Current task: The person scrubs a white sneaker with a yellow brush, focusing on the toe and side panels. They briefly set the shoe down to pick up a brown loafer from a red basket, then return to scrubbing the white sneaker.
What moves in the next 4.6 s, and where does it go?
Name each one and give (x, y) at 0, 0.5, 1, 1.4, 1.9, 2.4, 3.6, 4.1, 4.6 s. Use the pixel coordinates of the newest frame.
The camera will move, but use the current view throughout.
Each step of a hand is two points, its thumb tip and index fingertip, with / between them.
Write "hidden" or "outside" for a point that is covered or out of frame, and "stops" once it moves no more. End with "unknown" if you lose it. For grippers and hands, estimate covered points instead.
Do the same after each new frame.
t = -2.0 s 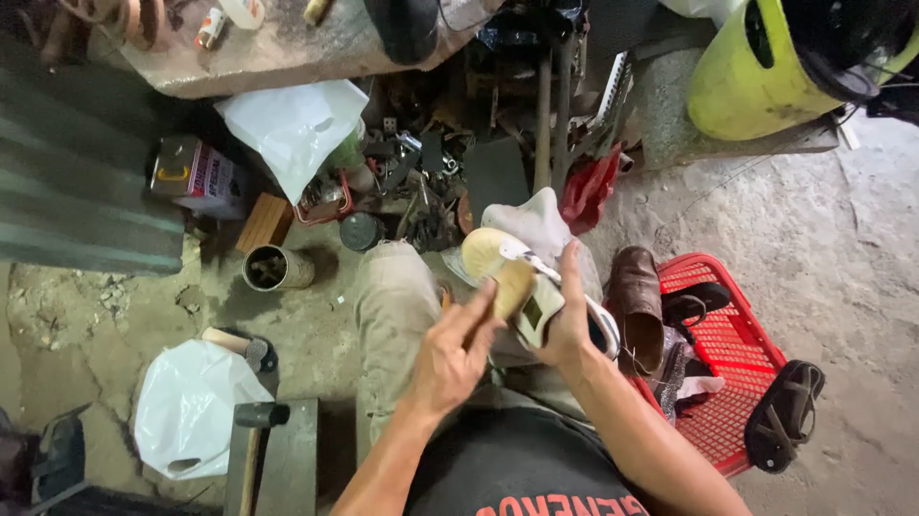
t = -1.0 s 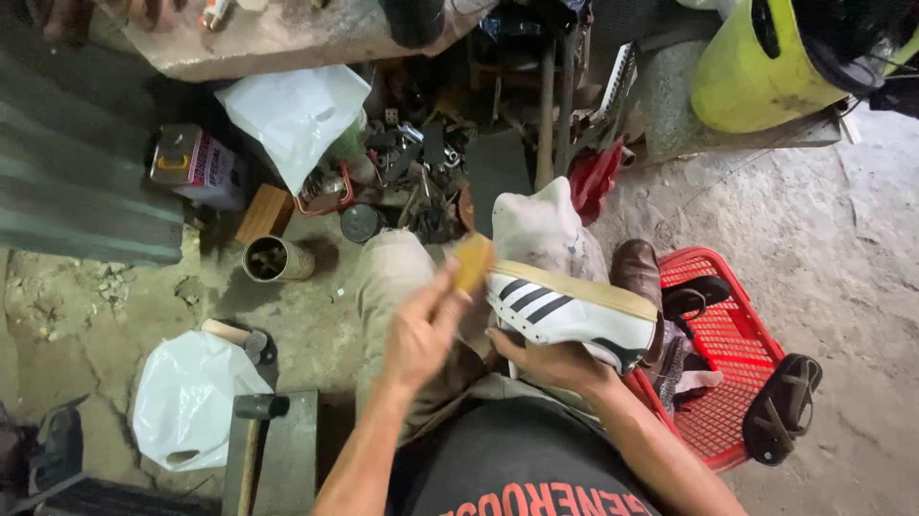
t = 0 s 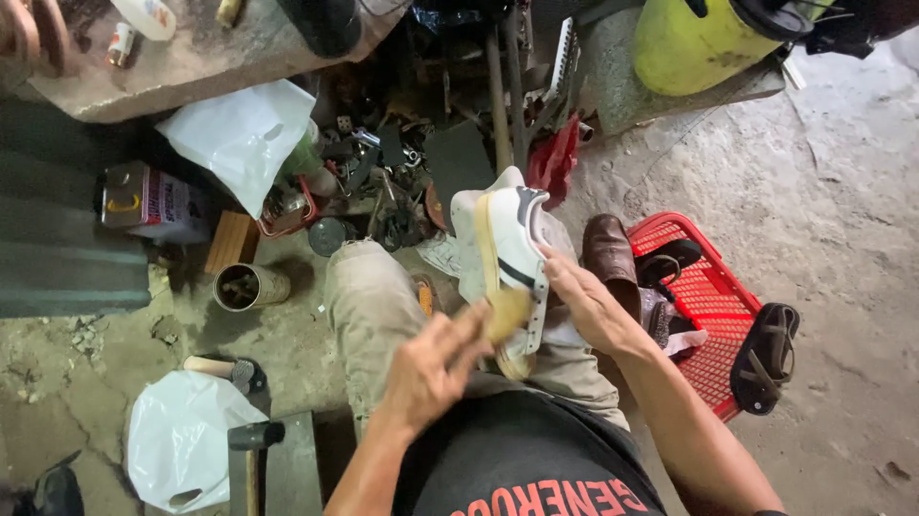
white sneaker with black stripes: (513, 272) (462, 323) (475, 333) (477, 331) (407, 283) (407, 286) (457, 324) (469, 322) (474, 325)
yellow wooden shoe brush: (504, 317) (496, 358) (389, 295) (439, 320) (355, 324) (352, 323) (404, 310) (441, 316) (445, 318)
left hand: (478, 345)/(481, 306) (484, 388)/(488, 346) (391, 325)/(375, 292) (442, 351)/(426, 315) (361, 368)/(336, 323) (352, 370)/(331, 325) (402, 342)/(390, 308) (438, 348)/(428, 317) (438, 352)/(426, 316)
right hand: (553, 267)/(535, 239) (494, 258)/(436, 280) (502, 264)/(463, 281) (472, 283)/(463, 278) (402, 330)/(383, 281) (399, 349)/(388, 332) (476, 281)/(476, 283) (467, 268)/(457, 277) (465, 283)/(457, 290)

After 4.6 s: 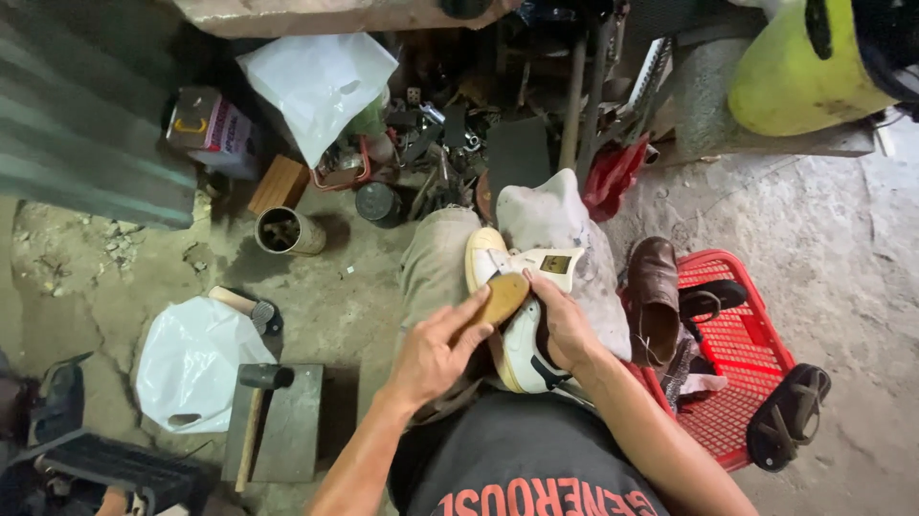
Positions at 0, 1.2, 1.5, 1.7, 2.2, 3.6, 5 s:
white sneaker with black stripes: (521, 315) (474, 292) (479, 300) (480, 301) (480, 291) (486, 294) (577, 253)
yellow wooden shoe brush: (500, 301) (419, 289) (410, 273) (405, 265) (476, 311) (397, 261) (475, 227)
left hand: (486, 332)/(481, 295) (419, 327)/(404, 290) (408, 309)/(394, 273) (410, 297)/(393, 263) (466, 346)/(459, 299) (402, 289)/(385, 256) (471, 264)/(454, 215)
right hand: (523, 272)/(510, 278) (484, 256)/(447, 266) (472, 299)/(463, 300) (478, 299)/(467, 295) (526, 241)/(454, 283) (538, 248)/(465, 267) (616, 241)/(566, 238)

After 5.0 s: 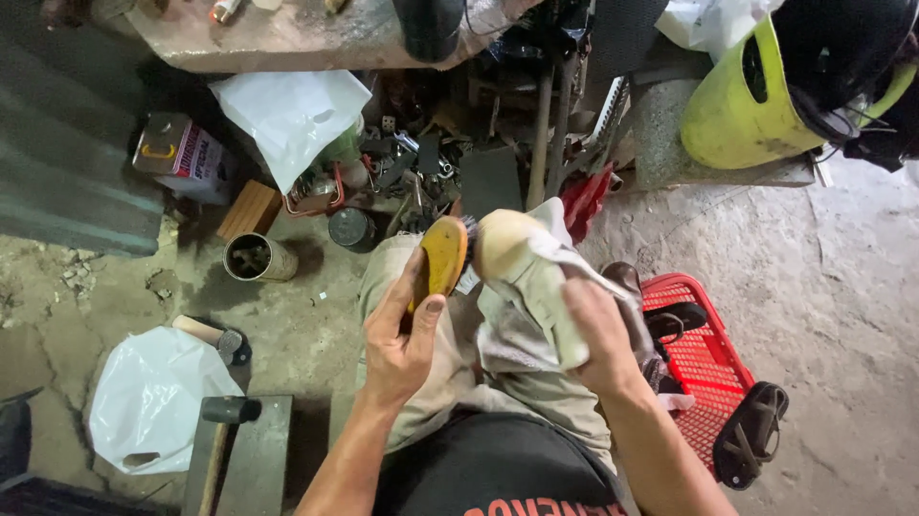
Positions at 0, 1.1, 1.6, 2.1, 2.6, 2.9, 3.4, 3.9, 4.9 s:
white sneaker with black stripes: (543, 284) (535, 321) (546, 329) (552, 316) (565, 301) (572, 292) (555, 342) (544, 342) (596, 287)
yellow wooden shoe brush: (442, 261) (521, 341) (461, 285) (443, 286) (480, 327) (533, 329) (540, 333) (553, 304) (547, 277)
left hand: (439, 297)/(423, 249) (493, 367)/(493, 326) (465, 319)/(459, 282) (437, 308)/(428, 277) (468, 359)/(467, 314) (509, 368)/(512, 318) (521, 362)/(524, 322) (530, 326)/(532, 283) (542, 312)/(532, 274)
right hand: (578, 273)/(533, 268) (507, 376)/(503, 378) (514, 364)/(484, 356) (507, 351)/(512, 327) (537, 352)/(541, 310) (576, 320)/(578, 273) (586, 326)/(574, 288) (572, 328)/(550, 276) (570, 315)/(581, 293)

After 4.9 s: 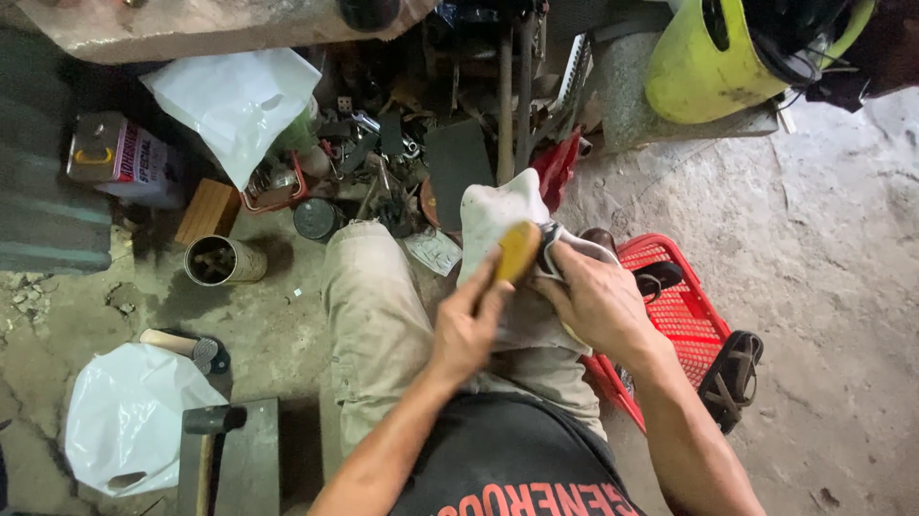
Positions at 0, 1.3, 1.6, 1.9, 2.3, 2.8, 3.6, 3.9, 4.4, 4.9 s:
white sneaker with black stripes: (567, 258) (531, 267) (532, 278) (516, 282) (522, 284) (524, 276) (461, 289) (473, 288) (475, 279) (447, 292)
yellow wooden shoe brush: (515, 254) (499, 218) (496, 243) (481, 232) (441, 222) (267, 266) (197, 436) (262, 407) (309, 380) (314, 324)
left hand: (514, 291)/(501, 252) (501, 262)/(492, 224) (485, 282)/(484, 244) (471, 271)/(468, 229) (464, 257)/(424, 208) (302, 291)/(258, 276) (241, 436)/(214, 442) (302, 419)/(284, 408) (334, 400)/(326, 384) (343, 348)/(336, 328)
right hand: (544, 290)/(553, 266) (506, 356)/(542, 347) (531, 375)/(542, 358) (535, 356)/(534, 344) (557, 349)/(559, 323) (561, 317)/(574, 299) (503, 326)/(522, 313) (512, 332)/(529, 319) (513, 325)/(529, 308) (494, 329)/(503, 321)

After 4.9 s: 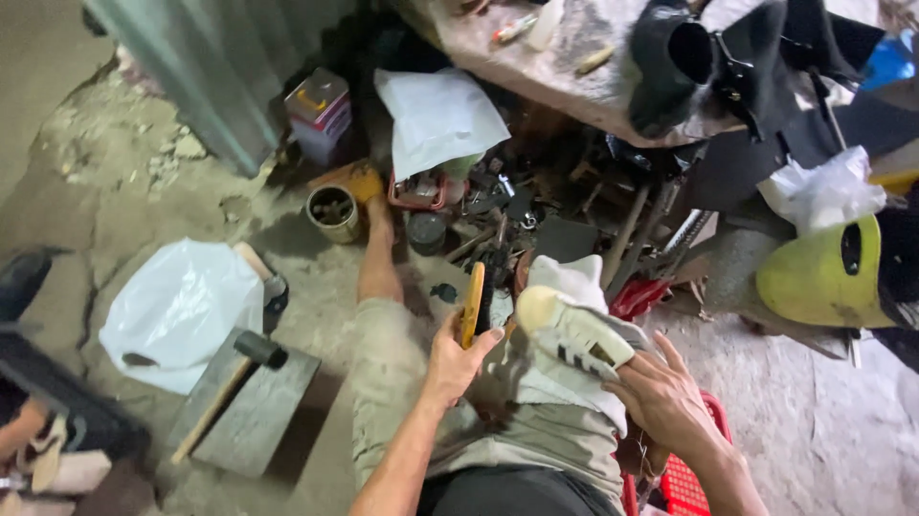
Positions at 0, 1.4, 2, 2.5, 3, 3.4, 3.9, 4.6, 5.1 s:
white sneaker with black stripes: (577, 337) (597, 339) (605, 335) (599, 332) (599, 323) (599, 343) (598, 378) (606, 368) (589, 369)
yellow wooden shoe brush: (475, 302) (532, 285) (599, 343) (584, 316) (547, 285) (564, 289) (537, 304) (579, 356) (598, 373)
left hand: (498, 331)/(481, 316) (552, 312)/(514, 280) (582, 358)/(580, 331) (580, 346)/(572, 315) (559, 322)/(556, 300) (556, 315)/(552, 287) (536, 340)/(534, 313) (559, 375)/(567, 343) (571, 386)/(581, 355)
right hand: (608, 386)/(618, 385) (626, 307)/(591, 319) (662, 312)/(596, 307) (658, 312)/(592, 309) (656, 312)/(600, 304) (620, 327)/(588, 332) (571, 391)/(562, 395) (565, 391)/(555, 379) (546, 426)/(544, 404)

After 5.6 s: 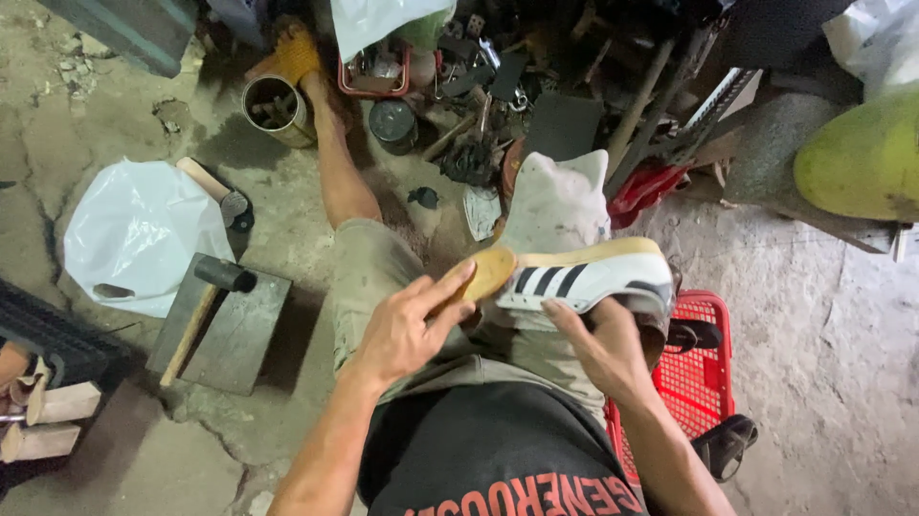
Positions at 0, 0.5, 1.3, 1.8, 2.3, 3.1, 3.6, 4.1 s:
white sneaker with black stripes: (577, 281) (574, 274) (554, 304) (587, 325) (598, 317) (613, 243) (601, 247) (579, 261)
yellow wooden shoe brush: (485, 274) (558, 305) (532, 239) (560, 248) (575, 258) (553, 255) (547, 253) (543, 245)
left hand: (468, 310)/(472, 270) (529, 335)/(541, 293) (525, 285)/(525, 241) (543, 289)/(546, 246) (551, 291)/(550, 247) (538, 283)/(531, 239) (527, 284)/(530, 243) (525, 282)/(526, 236)
right hand: (548, 305)/(548, 288) (592, 308)/(588, 250) (599, 314)/(588, 258) (612, 319)/(594, 258) (587, 285)/(581, 262) (552, 288)/(562, 260) (533, 337)/(546, 328) (548, 329)/(559, 311)

